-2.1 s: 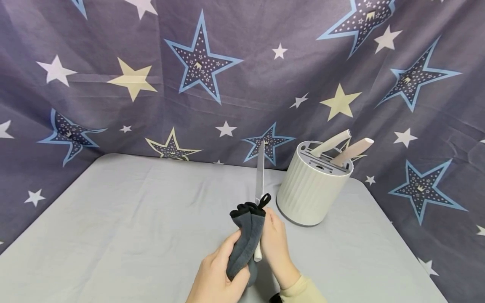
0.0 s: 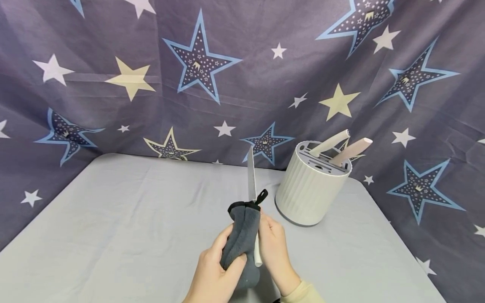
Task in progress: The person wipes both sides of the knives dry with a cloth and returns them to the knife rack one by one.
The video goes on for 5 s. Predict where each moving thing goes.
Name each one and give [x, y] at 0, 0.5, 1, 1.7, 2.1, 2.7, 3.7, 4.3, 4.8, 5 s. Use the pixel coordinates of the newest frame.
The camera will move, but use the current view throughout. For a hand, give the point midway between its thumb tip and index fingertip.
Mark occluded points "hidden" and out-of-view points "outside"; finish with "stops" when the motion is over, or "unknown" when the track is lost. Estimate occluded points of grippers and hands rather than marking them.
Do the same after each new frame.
dark gray folded cloth: [242, 242] [238, 229] [238, 232] [245, 247] [236, 242] [221, 237] stops
white cleaver knife: [252, 192] [248, 186] [249, 187] [260, 188] [263, 190] [264, 189] stops
left hand: [236, 235] [231, 224] [230, 228] [237, 240] [225, 235] [210, 230] stops

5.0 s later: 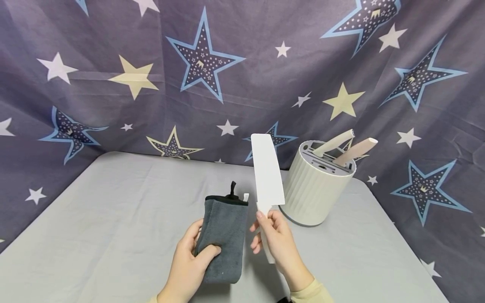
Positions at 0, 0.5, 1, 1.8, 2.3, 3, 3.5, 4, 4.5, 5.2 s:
dark gray folded cloth: [224, 237] [224, 238] [226, 238] [237, 231] [239, 229] [238, 220] [245, 230] [256, 243] [255, 239] [243, 228]
white cleaver knife: [270, 189] [274, 189] [274, 187] [258, 187] [251, 185] [252, 188] [262, 182] [273, 181] [276, 180] [262, 182]
left hand: [212, 230] [212, 231] [216, 230] [229, 225] [236, 222] [233, 213] [239, 224] [247, 236] [246, 231] [237, 222]
right hand: [252, 216] [257, 214] [258, 211] [250, 208] [247, 209] [247, 211] [255, 205] [266, 204] [264, 205] [252, 209]

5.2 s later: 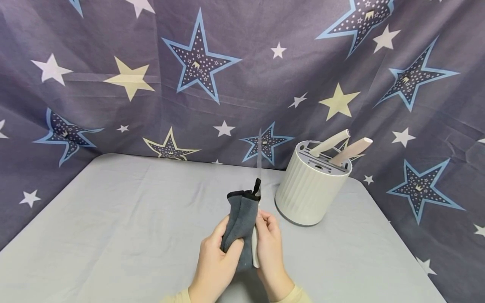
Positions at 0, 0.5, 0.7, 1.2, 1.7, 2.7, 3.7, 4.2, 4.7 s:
dark gray folded cloth: [240, 228] [233, 222] [232, 221] [236, 226] [245, 241] [244, 257] [189, 229] [184, 229] [182, 230]
white cleaver knife: [259, 183] [252, 189] [252, 190] [253, 187] [266, 181] [271, 171] [303, 154] [328, 145] [350, 143]
left hand: [234, 222] [227, 217] [227, 217] [230, 221] [237, 233] [243, 241] [183, 210] [175, 214] [174, 216]
right hand: [249, 210] [241, 216] [239, 218] [245, 213] [259, 206] [273, 195] [310, 181] [341, 173] [374, 167]

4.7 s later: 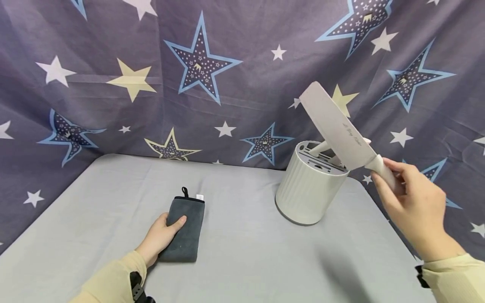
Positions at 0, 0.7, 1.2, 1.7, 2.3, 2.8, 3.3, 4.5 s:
white cleaver knife: [349, 143] [364, 158] [365, 164] [367, 161] [367, 159] [362, 154] [345, 154] [333, 164]
left hand: [176, 215] [176, 214] [178, 214] [173, 214] [171, 212] [175, 216] [178, 219] [178, 195]
right hand: [372, 166] [399, 170] [399, 169] [401, 163] [399, 153] [380, 139] [349, 138] [325, 155]

